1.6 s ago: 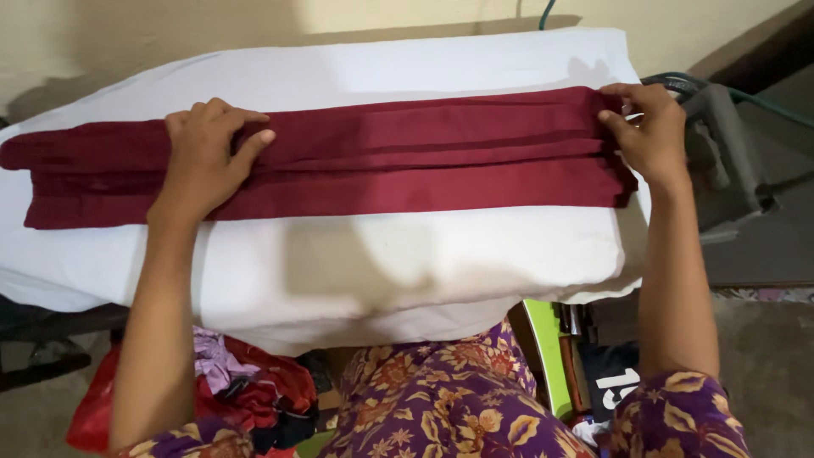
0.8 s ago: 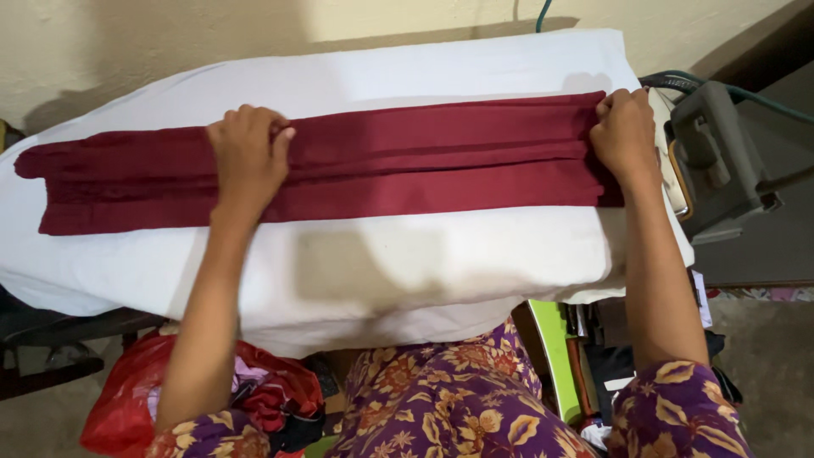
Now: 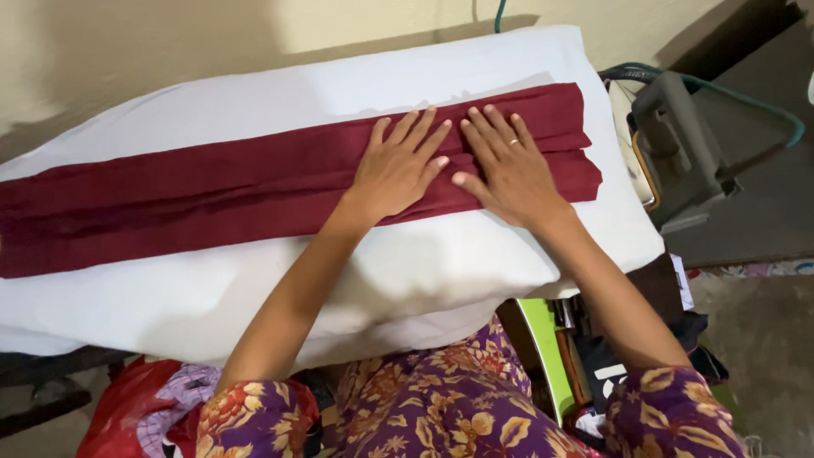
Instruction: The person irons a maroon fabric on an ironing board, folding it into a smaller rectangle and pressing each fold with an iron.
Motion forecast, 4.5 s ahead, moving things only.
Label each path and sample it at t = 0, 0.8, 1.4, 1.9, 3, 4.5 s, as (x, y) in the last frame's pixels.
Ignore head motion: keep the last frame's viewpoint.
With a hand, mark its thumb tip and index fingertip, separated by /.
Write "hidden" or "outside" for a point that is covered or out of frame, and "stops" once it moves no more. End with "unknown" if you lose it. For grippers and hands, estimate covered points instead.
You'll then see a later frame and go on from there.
maroon fabric: (305, 181) (288, 189) (277, 192) stops
chrome iron with grey handle: (668, 146) (668, 146) (663, 143) (587, 148) (425, 153) (188, 205)
left hand: (444, 163)/(445, 122) (446, 153)/(444, 115) (444, 152)/(443, 111) (385, 159)/(377, 120) (54, 233)/(33, 196) (48, 246)/outside
right hand: (461, 168)/(474, 117) (520, 130)/(535, 120) (641, 97)/(695, 74) (561, 130)/(621, 106) (420, 144)/(444, 108) (177, 201)/(215, 158)

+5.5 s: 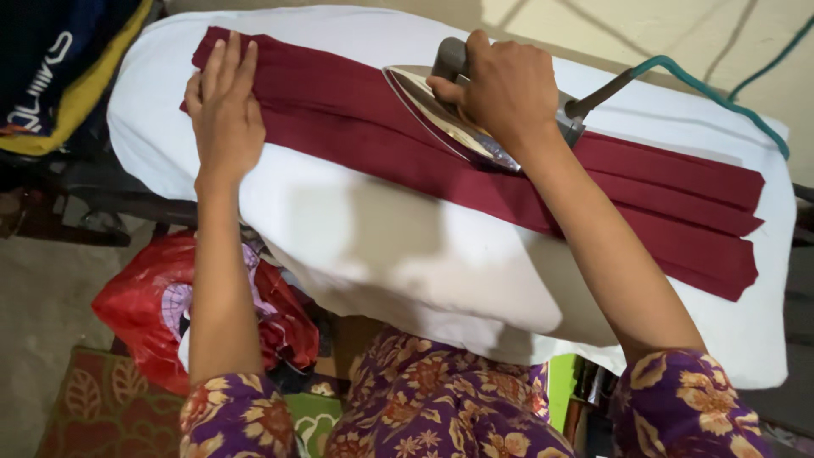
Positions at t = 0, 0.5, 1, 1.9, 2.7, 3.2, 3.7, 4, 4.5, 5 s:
maroon fabric: (460, 155) (460, 155) (460, 155) (460, 155) (460, 155) (460, 155) (460, 155) (460, 155) (460, 155) (498, 154)
chrome iron with grey handle: (481, 114) (516, 125) (584, 128) (670, 215) (750, 205) (770, 234) (808, 263) outside hidden hidden
left hand: (246, 97)/(254, 44) (371, 107)/(363, 65) (369, 109)/(355, 60) (373, 95)/(359, 57) (382, 89)/(366, 52) (383, 88)/(366, 53) (375, 89)/(354, 54) (341, 87)/(304, 58) (300, 82)/(263, 49) (278, 64)/(199, 74)
right hand: (430, 82)/(488, 69) (461, 97)/(516, 77) (527, 87)/(584, 75) (616, 194)/(678, 190) (718, 155)/(783, 169) (744, 184)/(806, 206) (803, 207)/outside outside (755, 152)/outside (311, 157)/(338, 79)

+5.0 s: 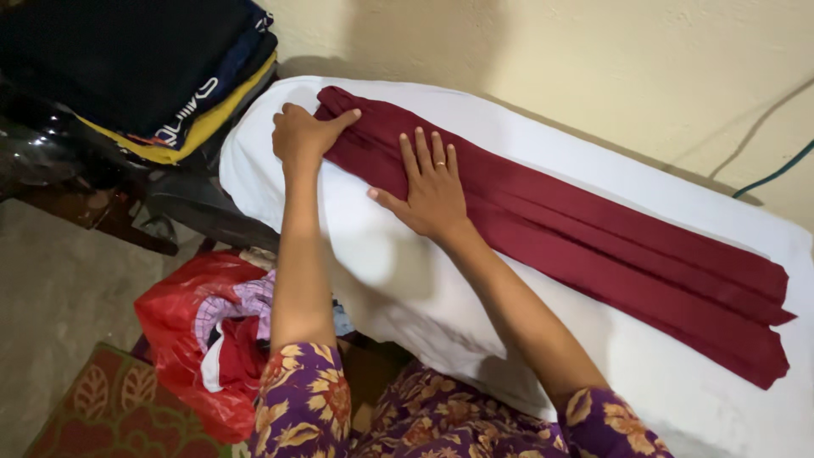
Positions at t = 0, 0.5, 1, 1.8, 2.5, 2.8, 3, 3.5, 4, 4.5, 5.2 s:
maroon fabric: (541, 219) (552, 230) (590, 235) (609, 257) (591, 242) stops
chrome iron with grey handle: hidden hidden outside outside (788, 314) (760, 291) (579, 236) (469, 178) (472, 204) (559, 253) (528, 165)
left hand: (357, 111)/(288, 109) (420, 94)/(375, 62) (577, 242)/(568, 199) (485, 185)/(480, 145) (447, 202)/(416, 174) (436, 203)/(418, 209) (436, 207)/(420, 216) (413, 192)/(387, 184) (379, 197)/(361, 181) (423, 192)/(405, 161) (479, 202)/(440, 168)
right hand: (371, 193)/(407, 132) (508, 116)/(488, 97) (573, 197)/(581, 184) (569, 224)/(616, 195) unknown

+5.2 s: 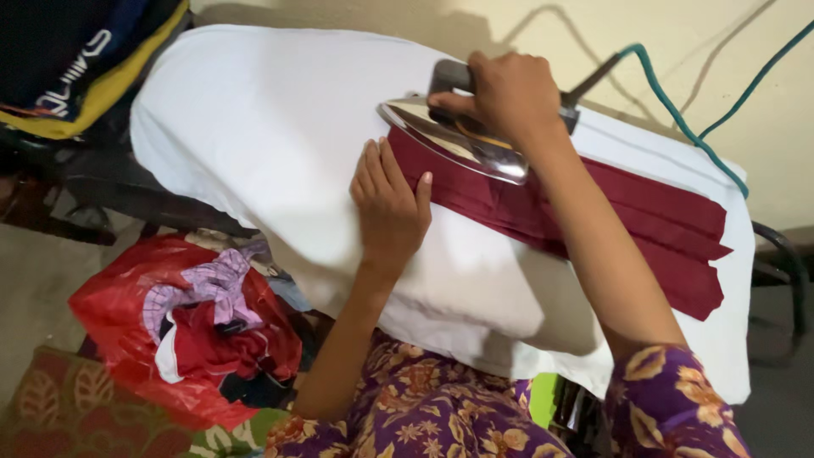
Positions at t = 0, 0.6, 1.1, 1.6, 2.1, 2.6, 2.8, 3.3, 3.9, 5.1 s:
maroon fabric: (555, 197) (555, 197) (555, 197) (555, 197) (552, 207) (545, 203) (546, 204) (550, 205) (617, 227) (603, 227)
chrome iron with grey handle: (473, 130) (502, 134) (616, 204) (733, 264) (775, 314) (775, 301) (793, 304) stops
left hand: (430, 174)/(383, 139) (434, 185)/(396, 150) (430, 188)/(396, 150) (429, 184)/(389, 136) (423, 138)/(403, 141) (414, 142)/(405, 137) (412, 142)/(401, 130) (429, 123)/(412, 90) (581, 260)/(594, 195) (568, 275)/(569, 176)
right hand: (432, 103)/(486, 81) (451, 97)/(508, 84) (587, 159)/(646, 170) (731, 218)/(784, 245) (785, 263)/outside (761, 239)/outside (568, 220)/(664, 170) (447, 212)/(477, 146) (622, 239)/(598, 221) (649, 208)/(669, 199)

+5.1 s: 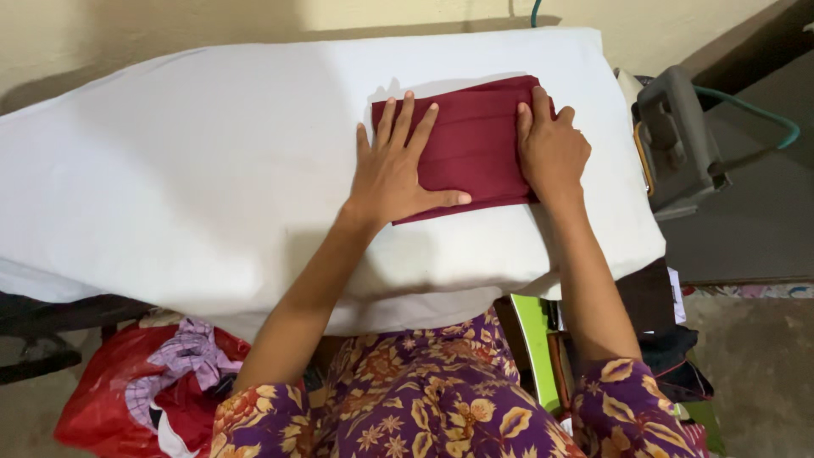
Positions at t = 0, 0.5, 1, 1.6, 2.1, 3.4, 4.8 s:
maroon fabric: (467, 149) (450, 160) stops
chrome iron with grey handle: (670, 140) (670, 140) (676, 136) (685, 129) (461, 132) (530, 161) (544, 181)
left hand: (467, 206)/(430, 109) (474, 238)/(476, 191) (475, 266)/(465, 213) (450, 236)/(433, 194) (430, 230)/(419, 205) (400, 231)/(403, 211) (449, 169)/(395, 122)
right hand: (521, 106)/(539, 88) (693, 101)/(723, 83) (679, 108)/(711, 96) (681, 94)/(720, 88) (415, 103)/(471, 72) (539, 147)/(580, 123) (523, 163)/(582, 159)

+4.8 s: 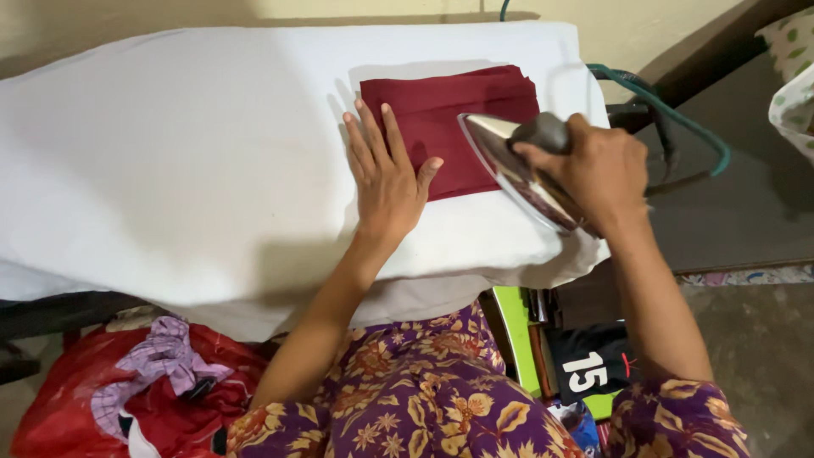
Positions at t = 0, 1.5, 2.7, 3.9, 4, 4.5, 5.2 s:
maroon fabric: (450, 134) (251, 55) (295, 135) stops
chrome iron with grey handle: (541, 168) (587, 135) (369, 93) (482, 119) (457, 129) (298, 149) (260, 165)
left hand: (441, 157)/(385, 108) (382, 106)/(373, 75) (289, 134)/(221, 105) (246, 110)/(216, 87) (225, 109)/(206, 89) (73, 160)/(79, 131) (26, 188)/(47, 149)
right hand: (515, 151)/(573, 147) (563, 97)/(611, 109) (323, 56)/(372, 41) (463, 85)/(505, 85) (437, 93)/(473, 87) (238, 130)/(291, 102) (189, 151)/(230, 126)

